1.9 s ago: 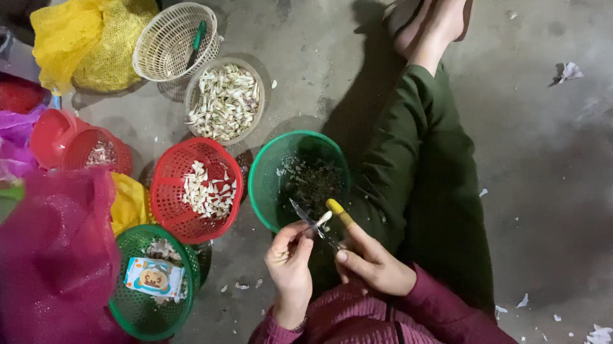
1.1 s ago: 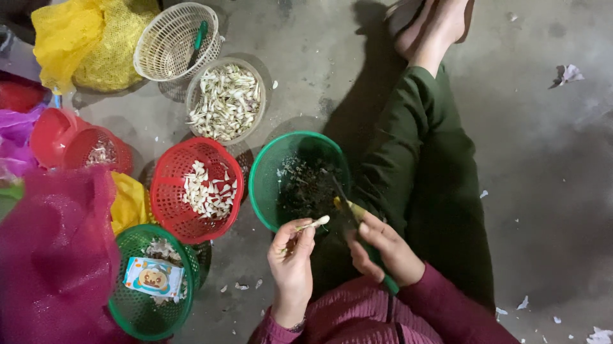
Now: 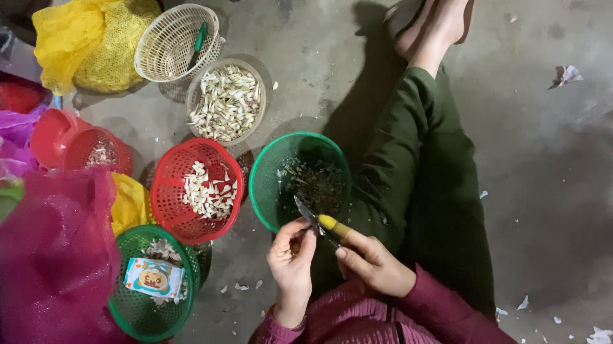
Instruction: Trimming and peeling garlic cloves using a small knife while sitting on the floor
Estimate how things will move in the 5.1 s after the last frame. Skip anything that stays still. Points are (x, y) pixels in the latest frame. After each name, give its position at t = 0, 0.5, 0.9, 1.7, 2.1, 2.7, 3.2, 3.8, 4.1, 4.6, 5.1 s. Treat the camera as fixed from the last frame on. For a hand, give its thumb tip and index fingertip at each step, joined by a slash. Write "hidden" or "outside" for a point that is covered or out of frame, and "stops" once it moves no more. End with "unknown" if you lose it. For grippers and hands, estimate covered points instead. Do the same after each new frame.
small green-handled knife: (331, 239) (334, 237) (334, 234) (334, 236) (334, 234) (333, 237) (343, 231) (339, 239) (345, 236) (337, 238) (358, 232)
white garlic clove: (319, 226) (320, 226) (322, 224) (328, 216) (324, 222) stops
right hand: (340, 255)/(325, 222) (343, 251)/(327, 220) (346, 250)/(329, 218) (345, 252)/(342, 202) (344, 250)/(330, 215) (344, 251)/(337, 206) (354, 240)/(334, 212) (350, 249)/(334, 212) (354, 242)/(333, 214) (347, 249)/(335, 210) (366, 225)/(346, 204)

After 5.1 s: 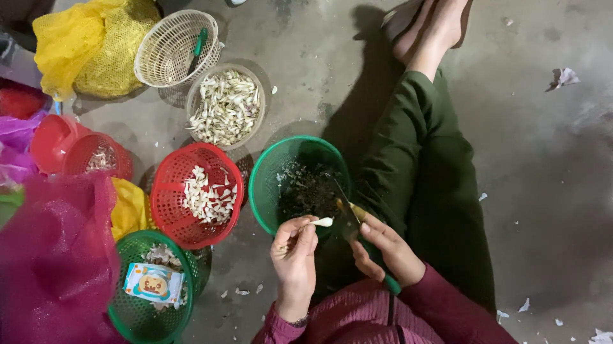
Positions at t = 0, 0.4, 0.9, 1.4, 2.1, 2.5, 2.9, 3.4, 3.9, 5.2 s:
small green-handled knife: (357, 234) (342, 235) (336, 239) (339, 237) (340, 236) (350, 233) (336, 237) (340, 238) stops
right hand: (365, 227)/(344, 206) (351, 245)/(333, 216) (345, 249)/(333, 210) (348, 247)/(334, 214) (350, 248)/(338, 211) (352, 236)/(341, 208) (348, 248)/(333, 214) (349, 244)/(329, 219) stops

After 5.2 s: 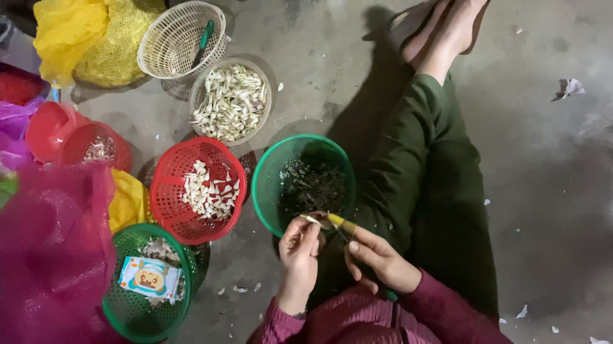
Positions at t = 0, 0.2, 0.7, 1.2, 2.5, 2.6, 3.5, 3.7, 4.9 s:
small green-handled knife: (344, 238) (342, 228) (321, 227) (329, 218) (334, 241) stops
white garlic clove: hidden hidden hidden (268, 230) (315, 225) (316, 224) (319, 222) stops
left hand: (315, 228)/(317, 217) (321, 231)/(323, 222) (302, 244)/(302, 238) (260, 224)/(259, 211) (311, 236)/(308, 222) (310, 236)/(308, 222) (313, 240)/(311, 224) stops
right hand: (353, 244)/(334, 220) (353, 239)/(343, 205) (333, 232)/(321, 212) (330, 224)/(319, 203) (342, 256)/(329, 218) stops

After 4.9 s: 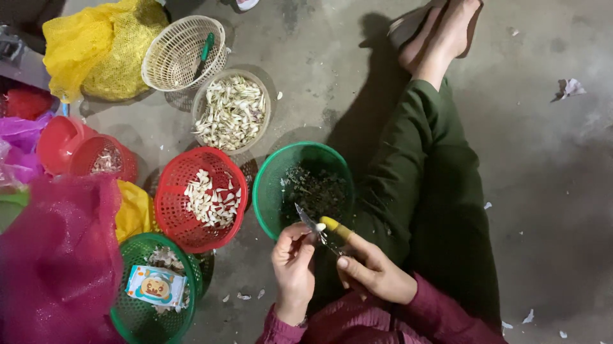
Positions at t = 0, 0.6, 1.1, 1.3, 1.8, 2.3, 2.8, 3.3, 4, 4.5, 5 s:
small green-handled knife: (332, 246) (334, 244) (344, 232) (335, 242) (329, 245) (334, 245) (346, 236) (338, 243) (352, 225) (344, 236) (340, 238)
left hand: (313, 247)/(308, 230) (314, 244)/(310, 232) (318, 240)/(317, 238) (313, 243)/(314, 237) (314, 243)/(311, 229) (314, 244)/(310, 233) (313, 239)/(312, 233) (316, 241)/(314, 236) (315, 239)/(312, 233) stops
right hand: (341, 263)/(328, 222) (341, 262)/(330, 224) (350, 240)/(338, 212) (344, 256)/(335, 212) (338, 264)/(336, 215) (343, 260)/(339, 211) (355, 247)/(340, 215) (347, 255)/(335, 218) (359, 241)/(347, 206) (352, 250)/(337, 218) (350, 253)/(336, 219)

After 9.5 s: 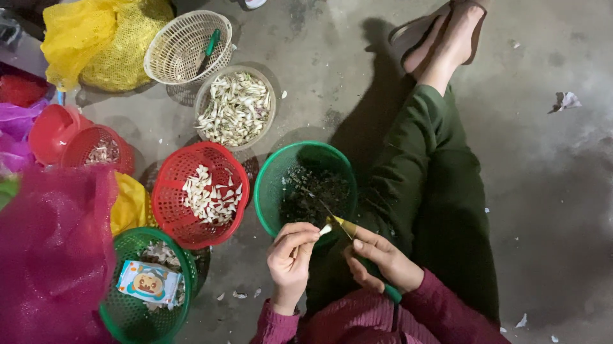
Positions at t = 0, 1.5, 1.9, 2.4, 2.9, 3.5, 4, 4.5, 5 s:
small green-handled knife: (350, 236) (320, 229) (338, 224) (333, 218) (334, 219) (341, 230) (337, 221) (328, 254) (338, 265)
handful of unpeeled garlic cloves: hidden hidden hidden hidden hidden (235, 112) (228, 138) (307, 229) (315, 242)
left hand: (316, 239)/(317, 237) (284, 245)/(284, 240) (222, 203)/(221, 197) (225, 202)/(220, 189) (235, 208)/(243, 208) (246, 121)/(243, 114) (234, 142)/(232, 143) (300, 236)/(304, 220) (313, 252)/(313, 233)
right hand: (356, 243)/(334, 222) (328, 233)/(318, 216) (337, 222)/(323, 207) (334, 218)/(321, 206) (335, 214)/(320, 204) (338, 219)/(324, 213) (338, 219)/(328, 199) (339, 274)/(329, 221) (349, 286)/(334, 237)

